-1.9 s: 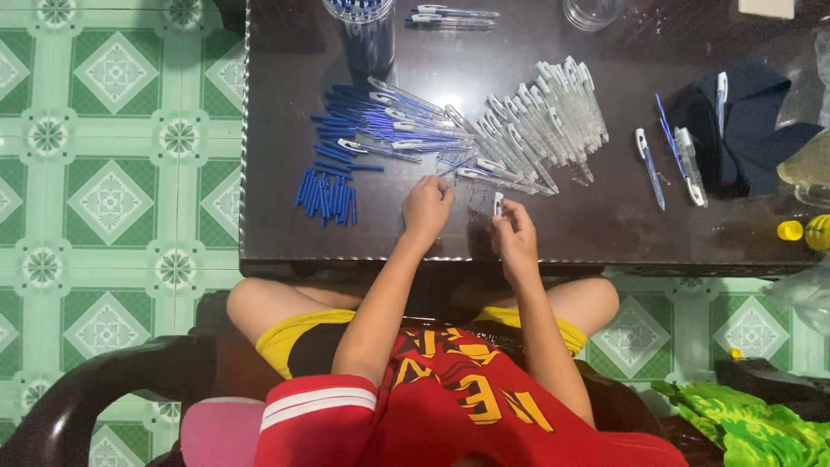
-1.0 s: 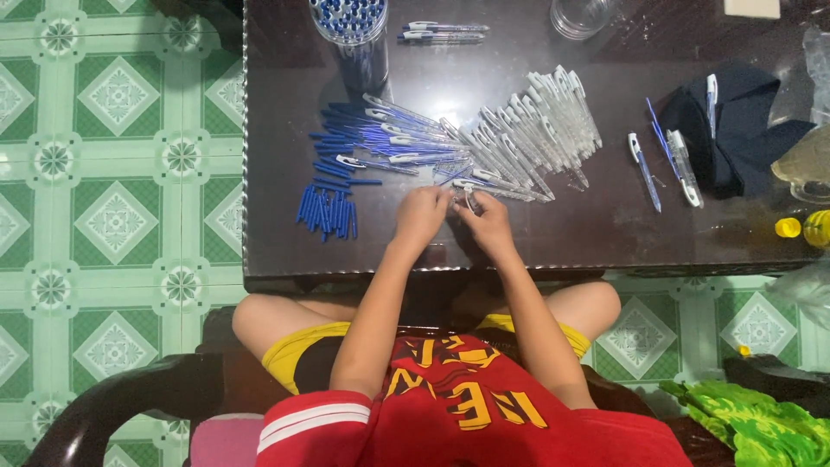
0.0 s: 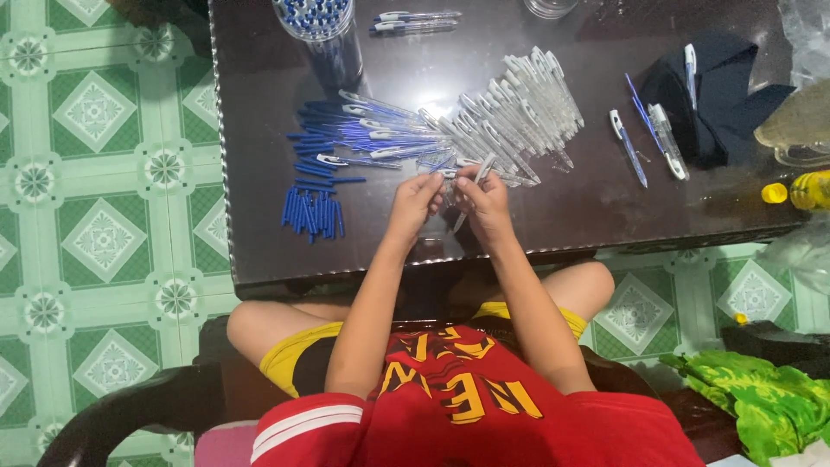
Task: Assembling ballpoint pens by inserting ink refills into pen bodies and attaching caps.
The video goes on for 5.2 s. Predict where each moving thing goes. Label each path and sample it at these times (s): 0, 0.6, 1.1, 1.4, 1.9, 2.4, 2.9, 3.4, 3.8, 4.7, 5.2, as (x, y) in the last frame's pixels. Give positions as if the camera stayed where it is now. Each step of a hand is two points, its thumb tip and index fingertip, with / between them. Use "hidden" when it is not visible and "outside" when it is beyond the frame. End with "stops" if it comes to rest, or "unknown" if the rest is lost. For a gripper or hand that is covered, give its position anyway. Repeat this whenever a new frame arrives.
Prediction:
clear pen barrel with white clip: (473, 192) (465, 179) (471, 214) (445, 208) (440, 218) (442, 210) (487, 190) (465, 204) (457, 214) (437, 239) (443, 230)
thin blue ink refill: (441, 165) (441, 165) (441, 165) (441, 165) (441, 165) (441, 165) (441, 165) (431, 216) (420, 222) (422, 230) (430, 221)
left hand: (441, 173)/(445, 189) (418, 183)/(420, 187) (427, 208)/(422, 210) (425, 204)/(424, 202) (425, 214)/(428, 211) (418, 219)/(426, 200) (414, 195)/(409, 193) (398, 230)/(400, 230) (387, 233)/(388, 233) (328, 230)/(326, 235) (344, 234)/(335, 238)
right hand: (456, 177)/(458, 170) (458, 186)/(458, 176) (460, 215)/(464, 202) (444, 215)/(437, 197) (440, 223)/(433, 212) (441, 216)/(433, 209) (485, 199)/(479, 182) (465, 207)/(456, 199) (457, 217)/(448, 209) (427, 238)/(425, 237) (435, 228)/(435, 227)

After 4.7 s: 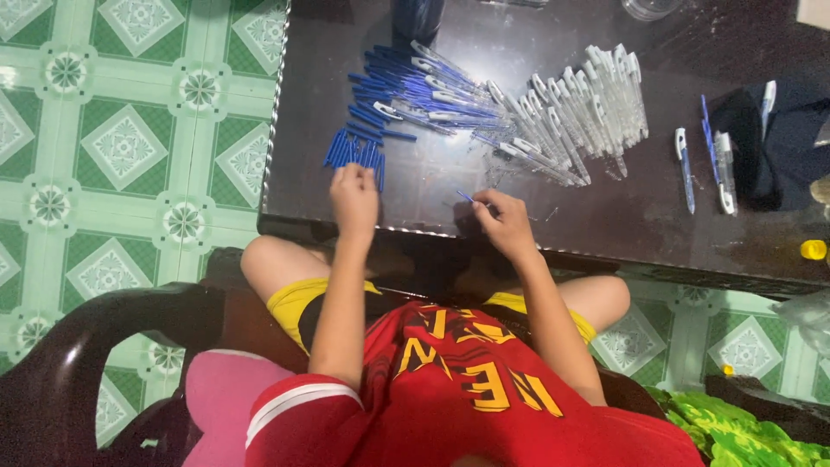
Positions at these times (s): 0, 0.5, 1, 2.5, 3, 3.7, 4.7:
clear pen barrel with white clip: (481, 208) (489, 200) (498, 214) (496, 216) (499, 217) (502, 216) (507, 221)
thin blue ink refill: (466, 197) (475, 190) (456, 189) (441, 197) hidden hidden hidden
short blue pen plunger: hidden hidden hidden (425, 193) (435, 196) (444, 201) (452, 202)
left hand: (375, 174)/(373, 178) (388, 183)/(379, 184) (385, 179)/(386, 174) (417, 197)/(429, 192) (424, 197)/(433, 194) (443, 189)/(441, 197) (439, 200)/(439, 191)
right hand: (472, 204)/(470, 204) (482, 196)/(480, 196) (464, 193)/(462, 194) (461, 204)/(446, 193) (463, 208)/(447, 197) (456, 208)/(456, 204) (466, 212)/(467, 208)

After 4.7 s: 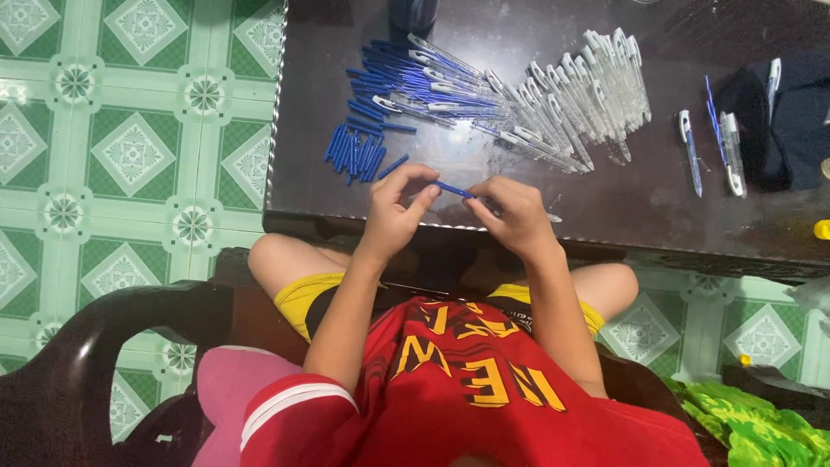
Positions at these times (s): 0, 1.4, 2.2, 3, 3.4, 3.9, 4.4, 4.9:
clear pen barrel with white clip: (508, 206) (478, 209) (478, 215) (480, 225) (465, 176) outside outside (527, 27)
short blue pen plunger: (451, 188) (455, 194) (457, 188) (454, 188) (470, 159) hidden hidden hidden
left hand: (438, 186)/(438, 177) (449, 191)/(450, 191) (454, 183)/(457, 181) (448, 184)/(449, 176) (433, 180)/(433, 166) (413, 185)/(415, 180) (395, 190)/(399, 188) (409, 179)/(413, 178)
right hand: (467, 198)/(468, 194) (466, 212)/(470, 190) (485, 211)/(483, 205) (471, 210)/(467, 197) (465, 178)/(462, 136) outside outside (514, 37)/(514, 24)

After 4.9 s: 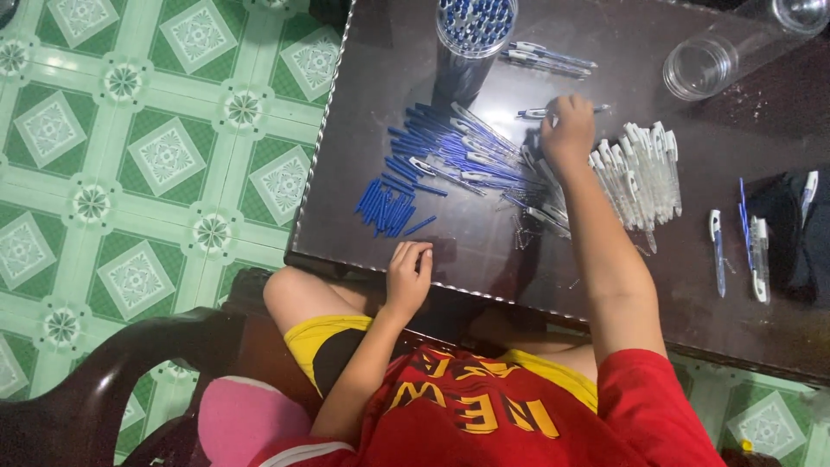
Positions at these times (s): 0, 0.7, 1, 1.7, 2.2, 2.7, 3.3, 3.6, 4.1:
clear pen barrel with white clip: (560, 112) (543, 85) (535, 69) stops
clear pen barrel with white clip: hidden hidden hidden hidden (624, 173) (432, 262) (451, 274) (459, 274) (469, 277)
left hand: (427, 249)/(432, 248) (414, 246)/(417, 245) (412, 246)/(417, 245) (427, 260)/(430, 260) (442, 261)/(438, 256) (443, 261)/(435, 240) (458, 273)/(457, 246) (467, 273)/(467, 248) (470, 277)/(480, 258)
right hand: (546, 119)/(548, 109) (528, 104)/(524, 86) (542, 114)/(541, 91) (590, 199)/(603, 197) (597, 193)/(606, 193) (478, 281)/(480, 281) (520, 245)/(525, 243) (529, 241)/(534, 241) (497, 248)/(502, 247)

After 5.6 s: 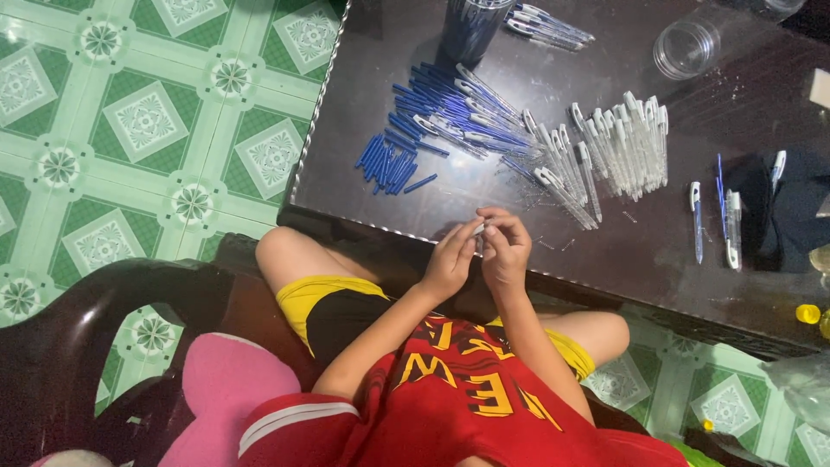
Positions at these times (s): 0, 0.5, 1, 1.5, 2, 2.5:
right hand: (487, 225)/(489, 228) (477, 239)/(489, 237) (480, 237)/(483, 221) (478, 232)/(475, 218) (502, 208)/(502, 204) (507, 216)/(506, 216)

